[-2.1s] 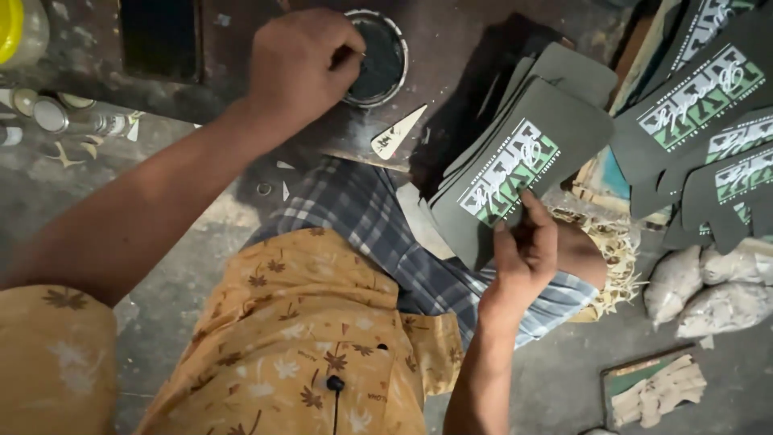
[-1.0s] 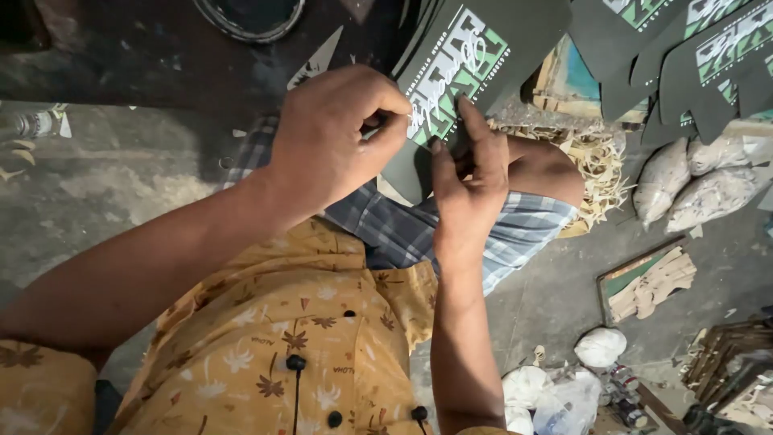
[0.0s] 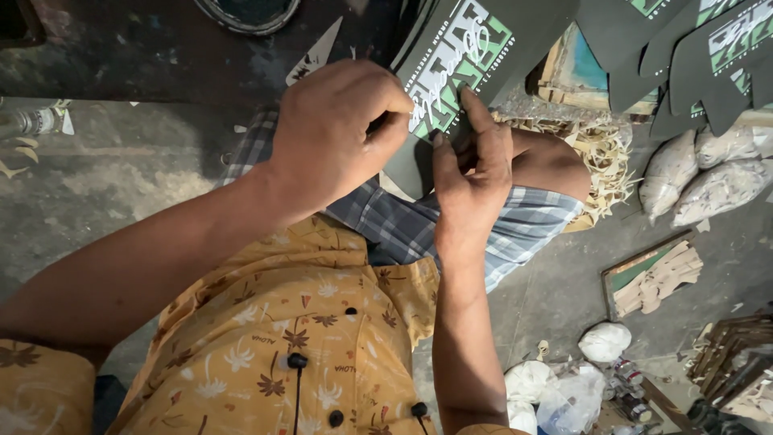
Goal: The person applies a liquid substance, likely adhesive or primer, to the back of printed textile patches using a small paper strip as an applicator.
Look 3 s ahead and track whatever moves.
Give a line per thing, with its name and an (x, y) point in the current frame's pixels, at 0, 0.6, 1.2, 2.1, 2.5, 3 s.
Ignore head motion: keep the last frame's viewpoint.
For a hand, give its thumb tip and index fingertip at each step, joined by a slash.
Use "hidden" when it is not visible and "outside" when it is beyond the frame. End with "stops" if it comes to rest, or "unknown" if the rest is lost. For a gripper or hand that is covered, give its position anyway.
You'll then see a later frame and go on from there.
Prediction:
thin small applicator strip: (411, 111) outside (307, 43) (412, 110) (410, 96) (413, 91)
left hand: (404, 104)/(393, 108) outside (299, 39)/(289, 37) (406, 105)/(396, 106) (405, 94)/(393, 97) (410, 90)/(394, 94)

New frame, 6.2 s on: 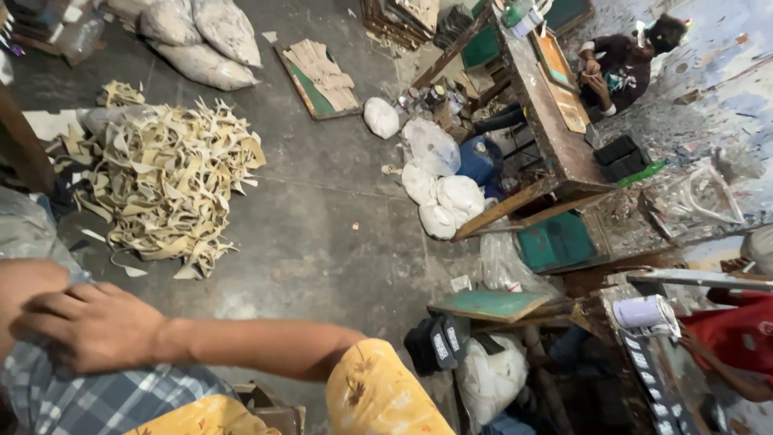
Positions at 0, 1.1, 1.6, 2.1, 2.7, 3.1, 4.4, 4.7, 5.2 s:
right hand: (64, 362)/(23, 319) (209, 306)/(214, 291) (144, 289)/(161, 280) outside outside outside outside outside outside

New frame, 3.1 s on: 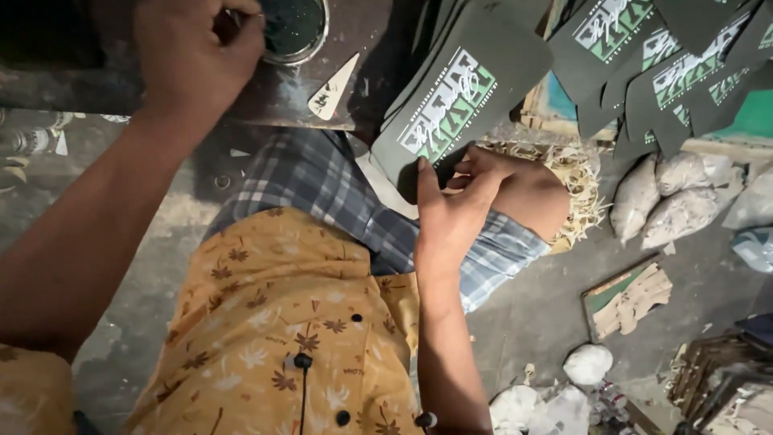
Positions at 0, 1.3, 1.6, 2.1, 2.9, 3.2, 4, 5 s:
thin small applicator strip: (262, 14) (425, 86) (354, 16) (447, 86) (456, 88) (455, 89) (499, 87) (495, 87)
dark green printed textile patch: (454, 104) (503, 102) (627, 77) hidden hidden hidden hidden hidden
dark green printed textile patch: hidden (433, 137) (433, 137) (463, 108) (459, 116) (459, 116) (467, 126) (463, 127)
left hand: (249, 21)/(250, 18) (419, 81)/(410, 77) (338, 17)/(332, 14) (442, 85)/(432, 82) (448, 87)/(444, 85) (446, 87)/(440, 87) (493, 87)/(490, 79) (488, 85)/(482, 80)
right hand: (424, 165)/(467, 152) (498, 181)/(491, 150) (563, 188)/(569, 158) (432, 198)/(446, 163) (421, 203)/(436, 175) stops

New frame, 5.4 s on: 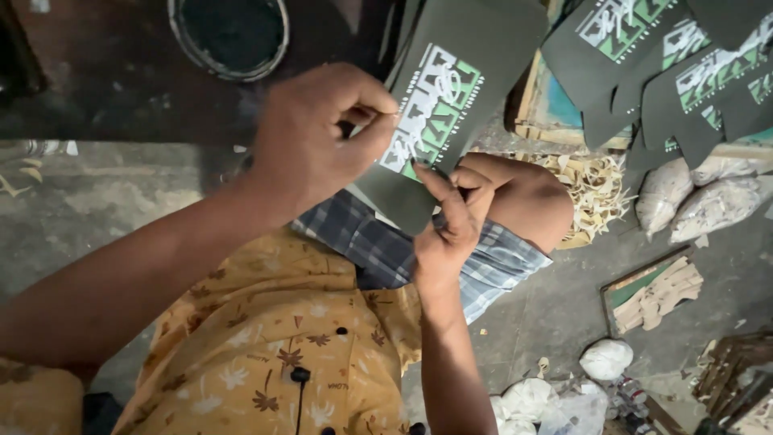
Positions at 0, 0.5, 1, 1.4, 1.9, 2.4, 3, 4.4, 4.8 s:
thin small applicator strip: (397, 115) (402, 108) (401, 115) (398, 114) (400, 112) (212, 31) (216, 41) (388, 126) (382, 117)
dark green printed textile patch: (437, 112) (435, 113) (435, 112) (434, 114) (434, 112) (422, 114) (412, 126) (434, 92) (436, 92)
left hand: (397, 111)/(387, 109) (396, 108)/(387, 108) (395, 111)/(384, 111) (395, 113)/(382, 111) (397, 111)/(383, 109) (203, 33)/(192, 32) (214, 43)/(200, 37) (383, 122)/(370, 125) (379, 116)/(364, 121)
right hand: (420, 209)/(422, 171) (419, 209)/(421, 171) (417, 205)/(422, 170) (417, 204)/(421, 171) (414, 203)/(422, 170) (416, 213)/(423, 182) (404, 222)/(407, 200) (408, 209)/(403, 164) (411, 209)/(405, 164)

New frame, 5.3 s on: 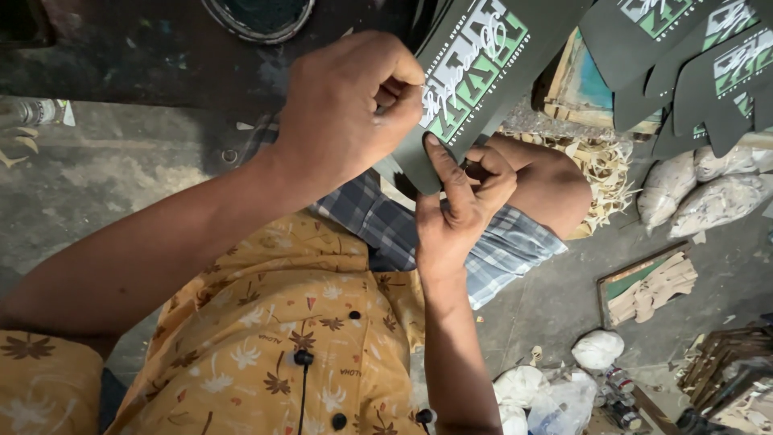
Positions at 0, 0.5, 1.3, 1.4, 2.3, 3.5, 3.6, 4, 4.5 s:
thin small applicator strip: (424, 86) (426, 84) (351, 77) (346, 77) (262, 20) (456, 70) stops
dark green printed textile patch: (477, 66) (479, 66) outside outside stops
dark green printed textile patch: hidden hidden (466, 69) (466, 69) (474, 76) (482, 79) (483, 79) (480, 80) (477, 79)
left hand: (418, 82)/(405, 87) (420, 79)/(407, 85) (339, 81)/(333, 70) (332, 75)/(324, 65) (259, 23)/(247, 15) (452, 69)/(442, 66) (451, 67)/(442, 64) (449, 71)/(439, 66) (445, 72)/(436, 66)
right hand: (432, 194)/(433, 144) (430, 188)/(434, 144) outside (655, 66)/outside (454, 195)/(454, 160) (434, 196)/(429, 166) stops

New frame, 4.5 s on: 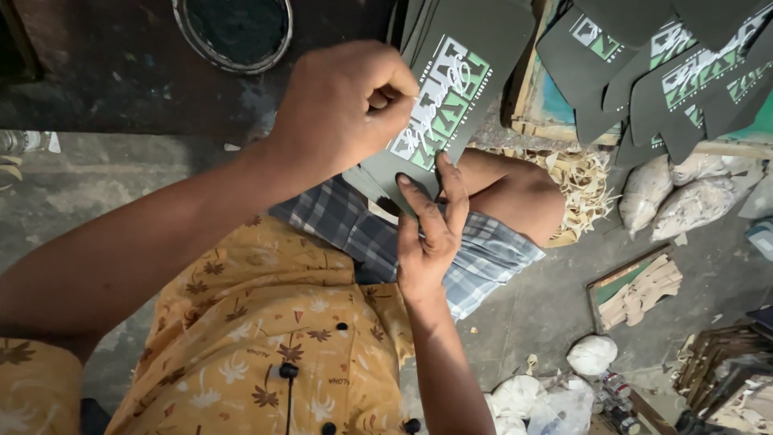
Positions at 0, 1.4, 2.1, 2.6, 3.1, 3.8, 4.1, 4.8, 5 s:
thin small applicator strip: (417, 98) (229, 58) (230, 46) (214, 35) (217, 30) (411, 117) (403, 120) (406, 95) (431, 76)
dark green printed textile patch: (443, 103) (433, 111) (427, 111) (429, 110) (431, 112) (455, 102) (445, 105) (435, 119) (436, 119)
left hand: (412, 97)/(403, 92) (224, 56)/(211, 48) (226, 49)/(213, 47) (210, 40)/(199, 35) (209, 33)/(200, 34) (408, 125)/(398, 118) (400, 125)/(392, 118) (402, 94)/(393, 92) (428, 75)/(417, 69)

